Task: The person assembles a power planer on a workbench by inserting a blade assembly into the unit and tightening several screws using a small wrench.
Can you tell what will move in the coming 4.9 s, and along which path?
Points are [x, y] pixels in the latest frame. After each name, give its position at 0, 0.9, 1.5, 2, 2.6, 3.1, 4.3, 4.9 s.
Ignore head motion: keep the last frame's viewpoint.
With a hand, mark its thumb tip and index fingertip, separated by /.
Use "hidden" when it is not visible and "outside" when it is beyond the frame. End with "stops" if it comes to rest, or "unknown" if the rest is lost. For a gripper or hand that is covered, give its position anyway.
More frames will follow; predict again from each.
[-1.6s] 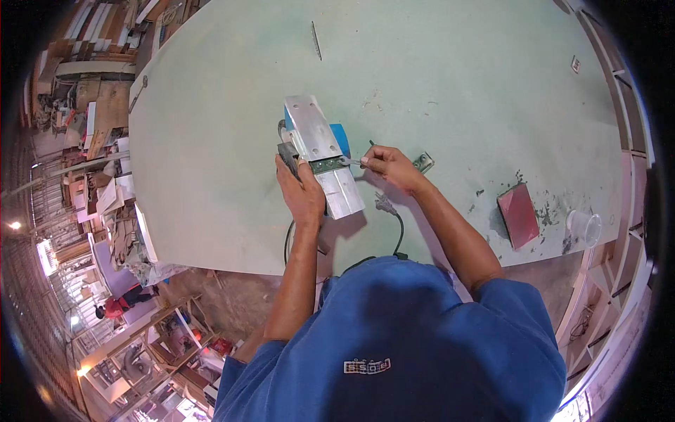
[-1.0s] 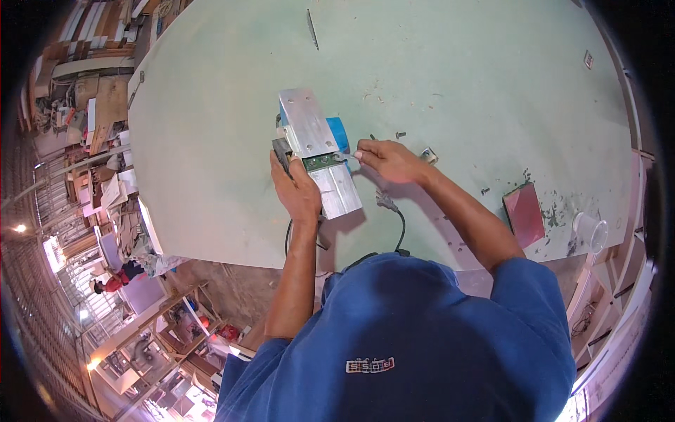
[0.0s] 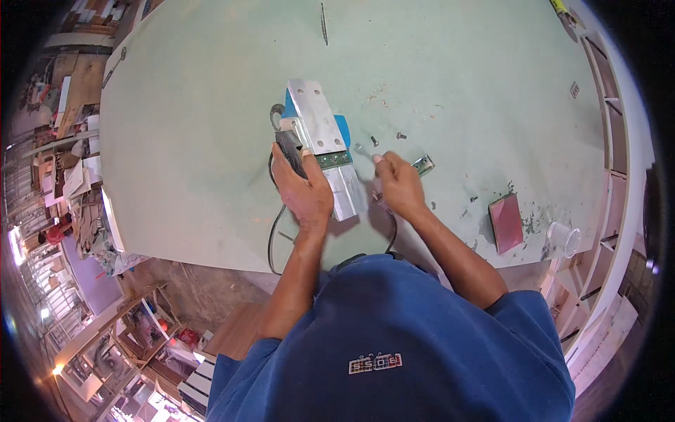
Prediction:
small silver wrench: [372, 157] [357, 154] [359, 162] [362, 166] [361, 169] [357, 161] [350, 163] [350, 173]
right hand: [375, 161]/[381, 176] [357, 150]/[364, 157] [352, 158]/[364, 164] [354, 162]/[367, 179] [357, 164]/[365, 182] [352, 160]/[366, 166] [348, 163]/[362, 173] [354, 174]/[358, 170]

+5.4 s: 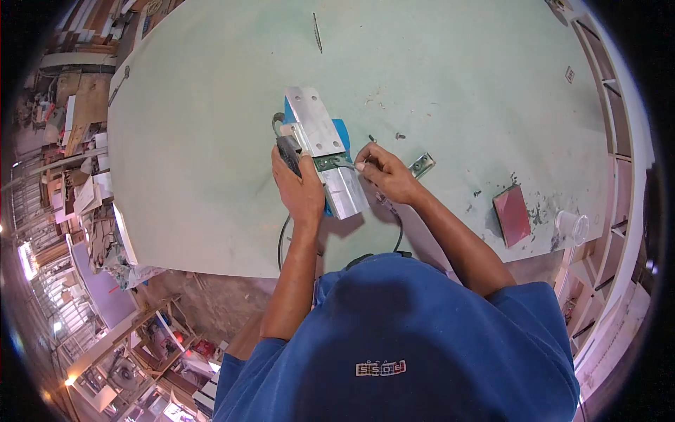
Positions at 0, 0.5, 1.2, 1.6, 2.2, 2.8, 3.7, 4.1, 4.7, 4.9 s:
small silver wrench: [358, 167] [357, 159] [355, 161] [352, 162] [354, 160] [353, 165] [345, 157] [340, 156] stops
right hand: [359, 166]/[360, 165] [358, 159]/[356, 158] [354, 162]/[357, 162] [352, 162]/[356, 160] [352, 159]/[359, 160] [354, 165]/[363, 172] [348, 158]/[357, 162] [342, 155]/[350, 156] stops

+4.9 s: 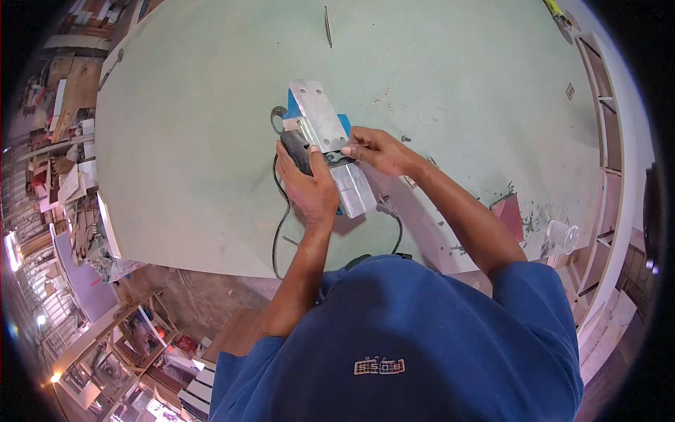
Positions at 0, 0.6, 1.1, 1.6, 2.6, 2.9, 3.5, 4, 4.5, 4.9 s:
blue and silver power planer: [327, 148] [328, 147] [325, 147] [321, 145] [308, 139] [302, 140] [319, 143] [327, 149] stops
small silver wrench: [344, 154] [341, 157] [342, 160] [348, 161] hidden hidden [367, 159] [345, 161] stops
left hand: [315, 151]/[279, 144] [312, 151]/[279, 145] [315, 153]/[281, 146] [321, 152]/[282, 144] [332, 149]/[285, 141] [331, 152]/[284, 141] [328, 150]/[284, 138] [319, 158]/[281, 141] stops
right hand: [345, 151]/[359, 155] [344, 158]/[355, 155] [345, 162]/[355, 158] [348, 164]/[363, 163] [357, 163]/[373, 176] [358, 167]/[374, 181] [367, 162]/[384, 170] [349, 161]/[362, 162] [347, 161]/[360, 163] [347, 157]/[359, 157]

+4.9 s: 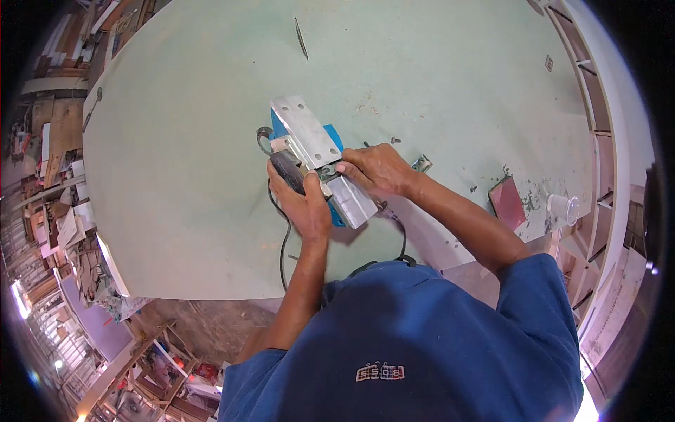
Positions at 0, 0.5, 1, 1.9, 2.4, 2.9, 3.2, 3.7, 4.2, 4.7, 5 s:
blue and silver power planer: [317, 162] [320, 163] [317, 163] [317, 163] [318, 160] [318, 161] [318, 154] [312, 156] [312, 152] [304, 151] [303, 150]
small silver wrench: [336, 171] [343, 168] [338, 173] [337, 171] [332, 167] [339, 171] [366, 130] [448, 125] [453, 128] stops
left hand: [310, 173]/[271, 158] [312, 174]/[272, 159] [312, 172]/[270, 161] [312, 171]/[272, 159] [306, 165]/[271, 158] [311, 168]/[275, 160] [300, 158]/[267, 147] [295, 156]/[263, 151] [288, 164]/[266, 145] [280, 162]/[261, 143] [290, 156]/[267, 138]
right hand: [340, 168]/[351, 166] [346, 169]/[356, 169] [342, 173]/[353, 174] [339, 168]/[353, 168] [334, 165]/[347, 163] [341, 172]/[352, 165] [369, 139]/[382, 139] [443, 129]/[450, 121] [444, 162]/[446, 156] [455, 196]/[455, 188] [501, 163]/[501, 158]

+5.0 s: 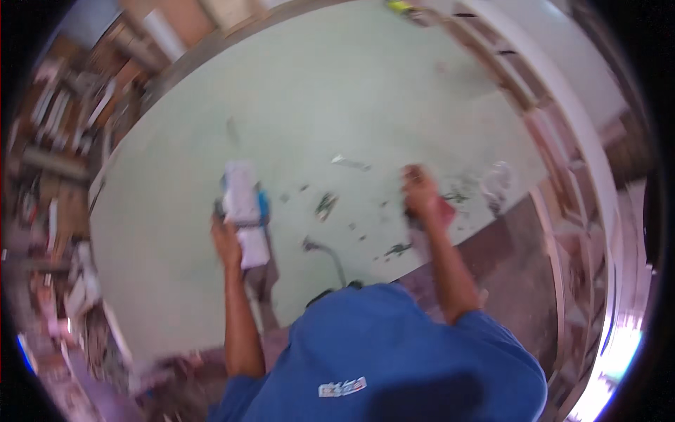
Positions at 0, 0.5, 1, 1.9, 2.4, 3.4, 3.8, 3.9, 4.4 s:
blue and silver power planer: [244, 212] [245, 220] [246, 218] [246, 218] [248, 218] [216, 226] stops
silver blade assembly: [441, 70] [441, 70] [441, 70] [445, 71] [449, 68] [250, 204] [209, 234] [205, 235] [197, 235]
left hand: [233, 216]/[219, 207] [225, 229]/[212, 224] [228, 227]/[216, 222] [223, 221]/[212, 223] [226, 218]/[216, 223] [196, 241]/[210, 230] [200, 236]/[216, 229] [198, 234]/[215, 228] [197, 231]/[213, 229]
right hand: [408, 175]/[408, 171] [434, 108]/[433, 109] [460, 80]/[466, 85] [452, 82]/[463, 89] [457, 70]/[457, 76] [276, 189]/[276, 181] [238, 208]/[241, 203] [235, 211]/[238, 206] [231, 208]/[235, 202]

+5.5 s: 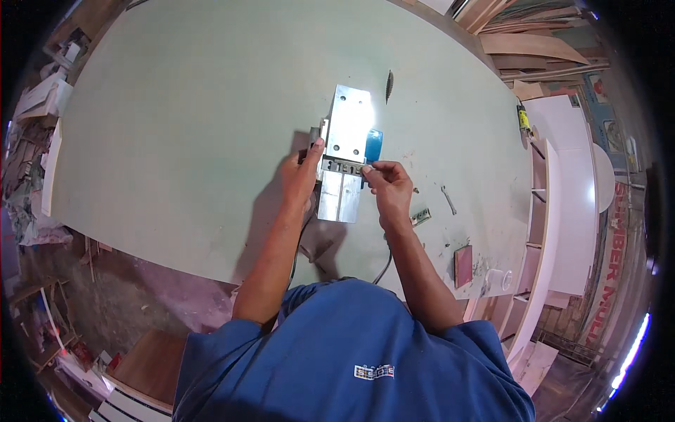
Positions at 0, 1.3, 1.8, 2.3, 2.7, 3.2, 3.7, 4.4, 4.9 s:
silver blade assembly: [349, 168] [346, 174] [344, 171] [331, 164] [329, 162] [329, 164] [330, 162] [332, 165] [337, 164]
green-stained metal clamp plate: [420, 217] [420, 217] [420, 217] [420, 217] [420, 217] [407, 208] [398, 210] [400, 212] [400, 195]
right hand: [366, 168]/[369, 166] [351, 171]/[374, 170] [351, 168]/[369, 165] [370, 170]/[378, 170] [431, 216]/[435, 222] [406, 215]/[410, 217] [406, 214]/[408, 207] [410, 217]/[414, 206] [399, 203]/[402, 197]

